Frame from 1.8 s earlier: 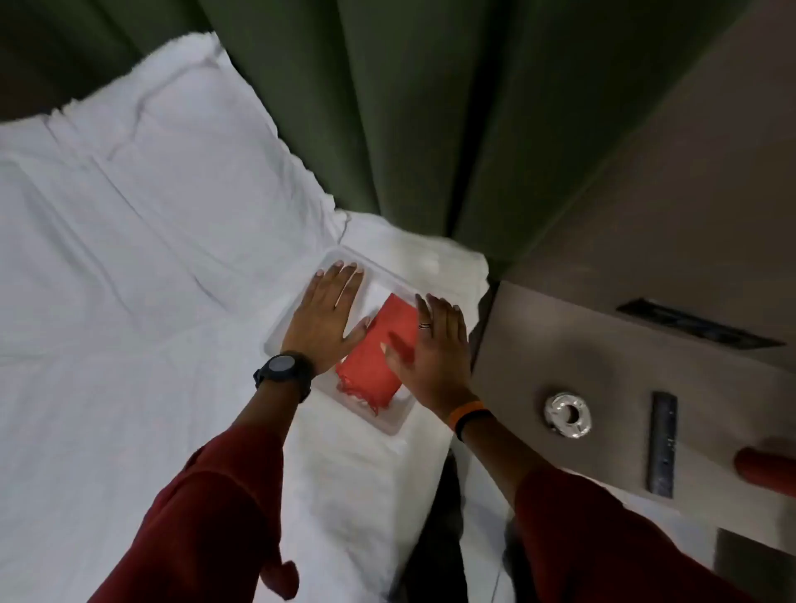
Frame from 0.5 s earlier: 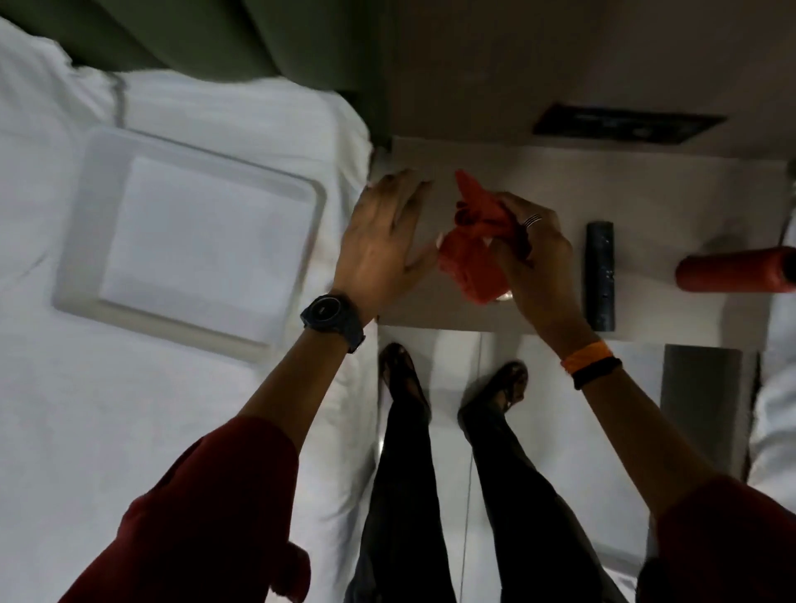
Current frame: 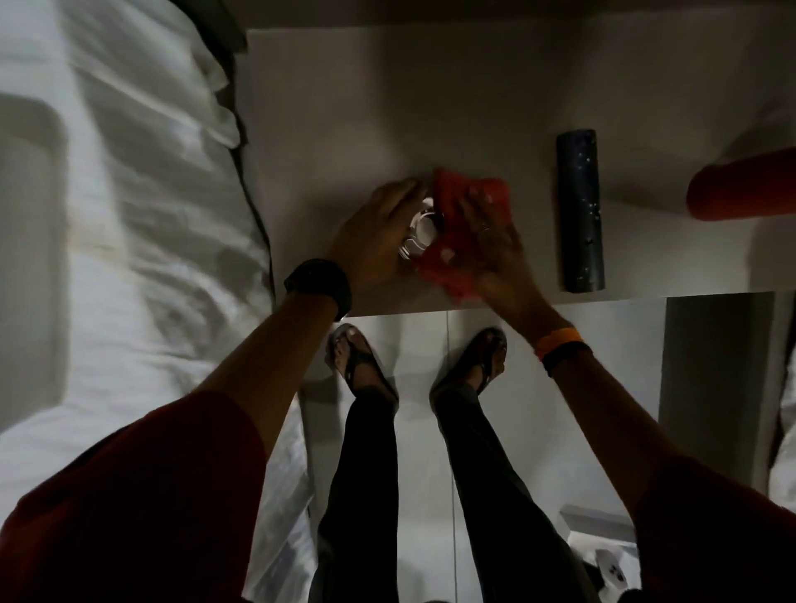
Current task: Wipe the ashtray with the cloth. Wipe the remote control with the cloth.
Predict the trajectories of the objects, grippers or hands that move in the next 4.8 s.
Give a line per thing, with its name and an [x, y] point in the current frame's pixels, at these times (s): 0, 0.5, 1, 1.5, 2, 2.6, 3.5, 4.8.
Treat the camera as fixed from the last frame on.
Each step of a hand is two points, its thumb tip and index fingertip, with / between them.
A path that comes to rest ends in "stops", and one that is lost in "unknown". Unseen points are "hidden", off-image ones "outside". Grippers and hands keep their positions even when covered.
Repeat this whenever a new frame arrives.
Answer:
red cloth: [463, 234] [462, 243] [461, 220] [491, 239] [484, 267] [486, 234] [502, 219] [606, 251]
black remote control: [580, 211] [580, 211] [580, 211] [580, 211] [580, 211] [580, 211] [580, 211] [598, 185]
round metal ashtray: [424, 230] [425, 227] [427, 235] [449, 236] [453, 225] [447, 233] [455, 235] [461, 232]
left hand: [428, 255]/[419, 189] [420, 258]/[417, 189] [427, 235]/[416, 197] [466, 285]/[420, 248] [454, 257]/[437, 190] [459, 263]/[431, 208] [466, 266]/[447, 193] [570, 204]/[565, 206]
right hand: [445, 256]/[470, 202] [428, 281]/[448, 236] [428, 248]/[449, 206] [479, 254]/[479, 222] [468, 294]/[479, 254] [464, 255]/[476, 214] [474, 230]/[499, 193] [581, 254]/[592, 217]

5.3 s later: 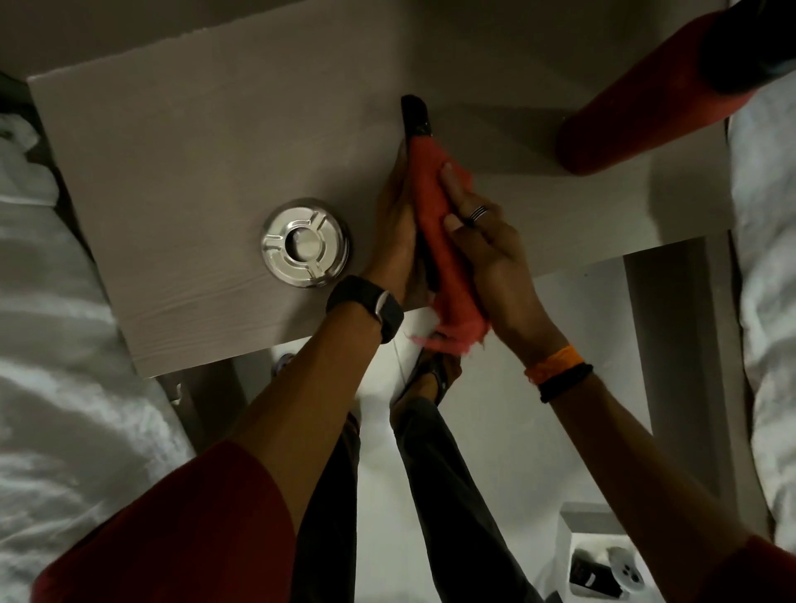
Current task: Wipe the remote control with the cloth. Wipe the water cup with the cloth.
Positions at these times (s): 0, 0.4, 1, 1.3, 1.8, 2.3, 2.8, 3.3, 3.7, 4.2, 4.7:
red cloth: [448, 242] [412, 200] [472, 204] [420, 204] [450, 158] [489, 255] [636, 270] [646, 92] [617, 71] [592, 65] [639, 67]
black remote control: [423, 187] [421, 226] [405, 195] [421, 236] [396, 203] [403, 203] [411, 219] stops
red water bottle with black lid: [665, 94] [665, 94] [665, 94] [665, 94] [665, 94] [665, 94] [665, 94] [585, 48] [586, 101] [578, 94] [601, 112]
left hand: [416, 177]/[447, 177] [411, 209]/[443, 212] [385, 177]/[432, 180] [405, 211]/[422, 200] [380, 198]/[388, 188] [388, 193]/[390, 183] [569, 135]/[534, 57] outside [632, 32]/outside [578, 109]/[548, 20] [628, 61]/[631, 16]
right hand: [446, 213]/[450, 179] [407, 164]/[422, 114] [452, 192]/[460, 134] [415, 182]/[412, 141] [447, 152]/[443, 114] [487, 290]/[484, 241] [689, 264]/[686, 226] [662, 87]/[689, 70] [649, 14]/outside [605, 46]/[600, 19] [687, 33]/outside

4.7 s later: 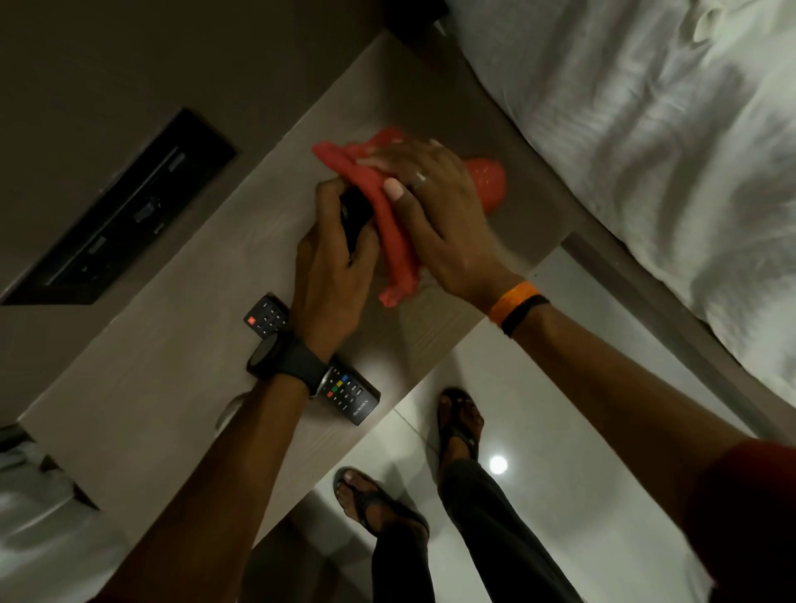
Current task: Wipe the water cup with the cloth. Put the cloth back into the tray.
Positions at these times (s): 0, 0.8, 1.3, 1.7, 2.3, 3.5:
red cloth: [386, 211] [430, 157] [474, 166] [445, 159] [385, 217] [394, 366]
red water bottle with black lid: [423, 196] [416, 172] [424, 164] [402, 145] [317, 107] [385, 191]
left hand: [371, 218]/[355, 190] [409, 202]/[368, 151] [412, 139]/[357, 109] [392, 92]/[338, 95] [346, 67]/[265, 35] [321, 329]/[275, 281]
right hand: [395, 183]/[376, 160] [454, 108]/[446, 137] [493, 145]/[478, 148] [468, 146]/[460, 131] [390, 274]/[364, 248] [428, 346]/[389, 342]

